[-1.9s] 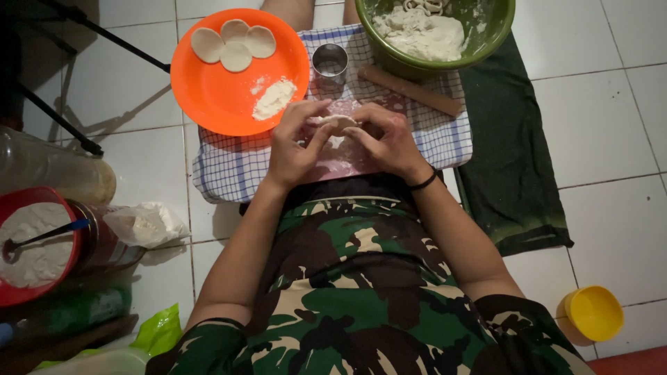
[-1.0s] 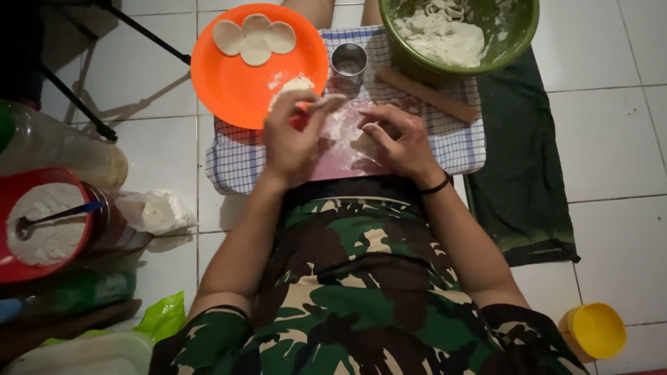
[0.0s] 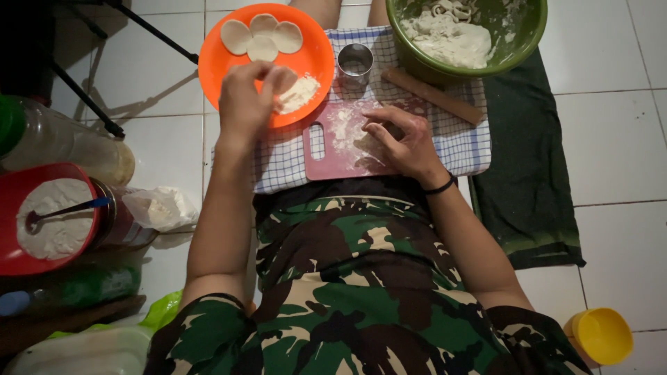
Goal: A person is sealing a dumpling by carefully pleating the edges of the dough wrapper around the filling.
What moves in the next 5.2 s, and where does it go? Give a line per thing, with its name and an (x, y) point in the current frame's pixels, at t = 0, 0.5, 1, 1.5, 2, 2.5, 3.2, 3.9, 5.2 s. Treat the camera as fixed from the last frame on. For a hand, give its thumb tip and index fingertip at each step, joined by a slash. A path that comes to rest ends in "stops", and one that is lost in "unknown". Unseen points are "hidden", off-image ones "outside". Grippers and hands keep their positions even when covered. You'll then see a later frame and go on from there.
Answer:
small round dough wrapper: (281, 80) (349, 108) (363, 118) (366, 125) (281, 64) (292, 91) (325, 80) (364, 123) (362, 116)
left hand: (281, 74)/(279, 76) (348, 93)/(349, 93) (361, 107)/(357, 94) (357, 131)/(361, 122) (284, 66)/(281, 63) (296, 93)/(283, 89) (321, 74)/(325, 74) (367, 122)/(364, 113) (355, 125)/(357, 118)
right hand: (365, 128)/(361, 116) (364, 132)/(372, 94) (366, 123)/(371, 118) (366, 125)/(370, 120) (376, 125)/(377, 101) (374, 125)/(374, 106) (370, 124)/(370, 101) (371, 118)/(369, 117) (358, 127)/(366, 103)

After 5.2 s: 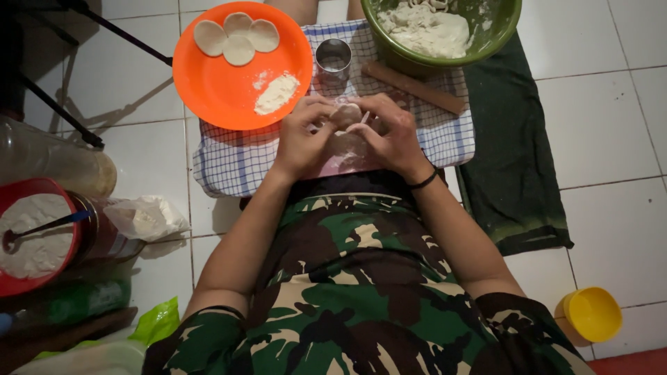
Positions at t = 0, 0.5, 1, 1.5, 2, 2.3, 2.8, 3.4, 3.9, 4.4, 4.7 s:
left hand: (341, 125)/(342, 117) (350, 124)/(348, 118) (347, 124)/(343, 121) (345, 122)/(341, 117) (348, 118)/(341, 103) (346, 118)/(341, 113) (340, 111)/(335, 103) (345, 115)/(343, 107) (345, 120)/(343, 113) (338, 113)/(337, 104) (345, 123)/(345, 107)
right hand: (343, 126)/(349, 101) (350, 126)/(349, 117) (358, 126)/(352, 128) (348, 138)/(340, 128) (359, 116)/(357, 108) (354, 122)/(352, 116) (358, 113)/(356, 106) (345, 128)/(345, 109) (352, 120)/(350, 111) (351, 120)/(355, 113) (354, 116)/(359, 108)

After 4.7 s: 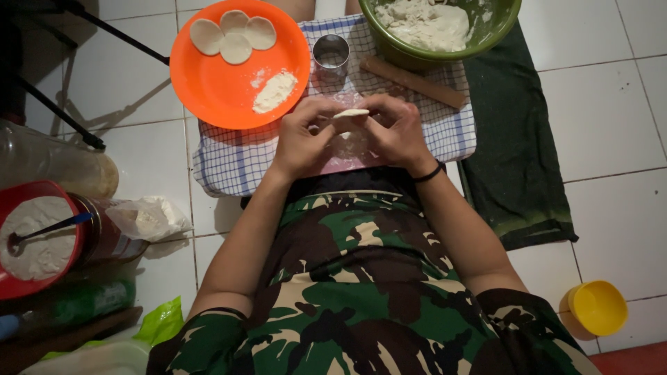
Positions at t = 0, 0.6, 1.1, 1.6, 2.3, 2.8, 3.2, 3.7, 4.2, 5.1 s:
left hand: (344, 124)/(343, 109) (345, 128)/(339, 119) (348, 130)/(341, 113) (343, 120)/(337, 116) (335, 114)/(332, 107) (340, 116)/(335, 108) (351, 125)/(346, 121) (351, 127)/(344, 114) (352, 126)/(346, 117) (342, 122)/(340, 121)
right hand: (353, 117)/(357, 109) (346, 130)/(347, 113) (356, 132)/(351, 125) (351, 131)/(343, 119) (350, 118)/(348, 103) (354, 122)/(355, 110) (356, 112)/(355, 107) (355, 115)/(358, 109) (355, 116)/(356, 109) (345, 127)/(347, 98)

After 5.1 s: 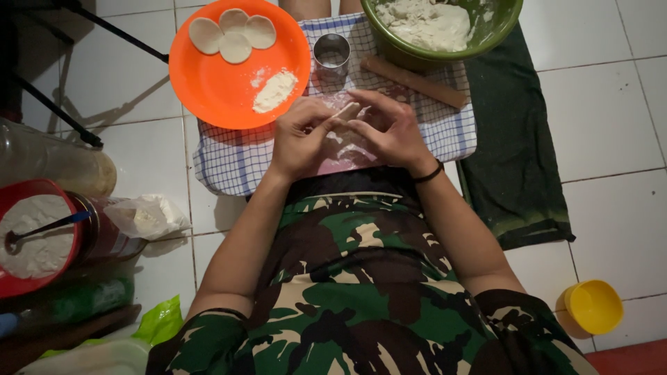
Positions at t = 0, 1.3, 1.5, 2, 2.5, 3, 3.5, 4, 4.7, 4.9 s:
left hand: (342, 121)/(340, 120) (346, 121)/(343, 117) (352, 129)/(345, 113) (344, 116)/(340, 111) (347, 122)/(340, 102) (349, 124)/(345, 112) stops
right hand: (345, 126)/(347, 97) (351, 130)/(353, 120) (350, 130)/(348, 121) (350, 131)/(348, 120) (349, 122)/(352, 114) (350, 122)/(351, 118) stops

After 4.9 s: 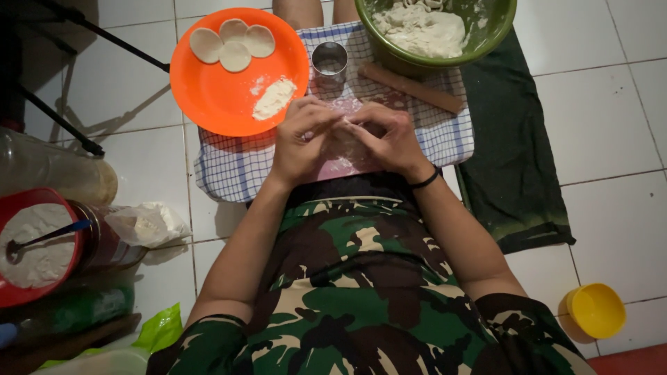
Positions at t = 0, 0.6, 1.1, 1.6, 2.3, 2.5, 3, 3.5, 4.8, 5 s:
left hand: (340, 123)/(343, 114) (339, 121)/(337, 115) (334, 117)/(332, 108) (336, 116)/(335, 106) (335, 116)/(332, 114) (338, 120)/(334, 113) (338, 121)/(335, 116) (338, 121)/(329, 113) (336, 118)/(337, 116) (331, 112)/(332, 112)

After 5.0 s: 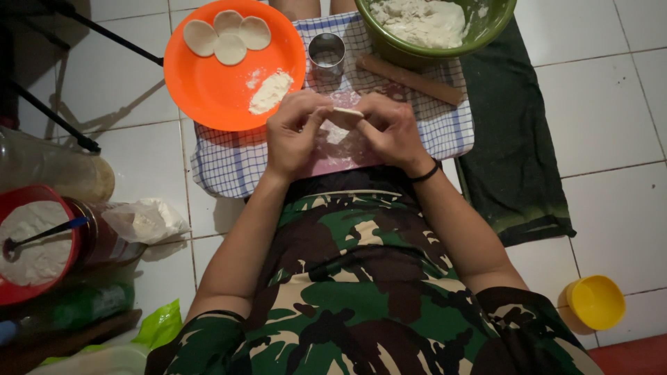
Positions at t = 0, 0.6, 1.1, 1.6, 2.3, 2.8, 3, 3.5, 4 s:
left hand: (330, 109)/(331, 108) (338, 119)/(332, 118) (339, 122)/(335, 100) (341, 127)/(336, 121) (341, 121)/(340, 115) (346, 130)/(338, 112) (346, 128)/(341, 119) (346, 133)/(339, 129) (340, 133)/(345, 110)
right hand: (351, 116)/(350, 119) (344, 124)/(342, 122) (349, 124)/(348, 121) (343, 122)/(342, 100) (349, 120)/(348, 116) stops

